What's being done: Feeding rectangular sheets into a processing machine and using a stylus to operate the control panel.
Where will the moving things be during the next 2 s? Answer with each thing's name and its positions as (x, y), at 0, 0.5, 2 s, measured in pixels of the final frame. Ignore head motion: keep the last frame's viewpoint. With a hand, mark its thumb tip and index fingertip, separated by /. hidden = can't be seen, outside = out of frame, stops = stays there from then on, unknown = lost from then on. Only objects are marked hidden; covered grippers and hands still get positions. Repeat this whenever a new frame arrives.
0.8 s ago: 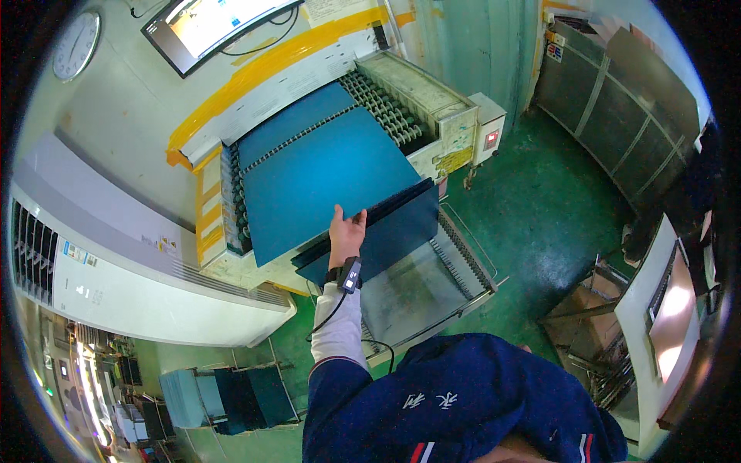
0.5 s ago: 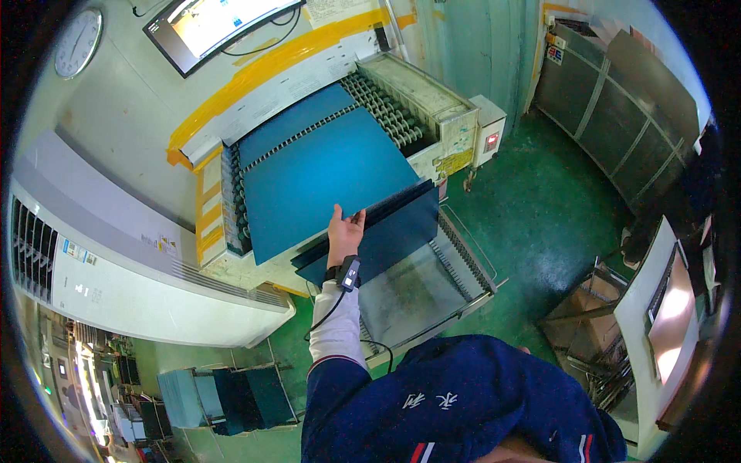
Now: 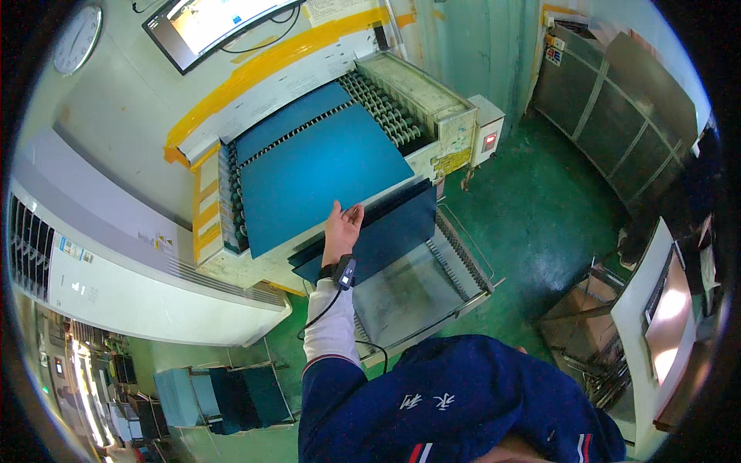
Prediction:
blue rectangular sheet: (323, 174) (321, 172) (312, 163)
left hand: (336, 202)/(347, 202) (336, 202)/(347, 201) (362, 244)/(356, 239)

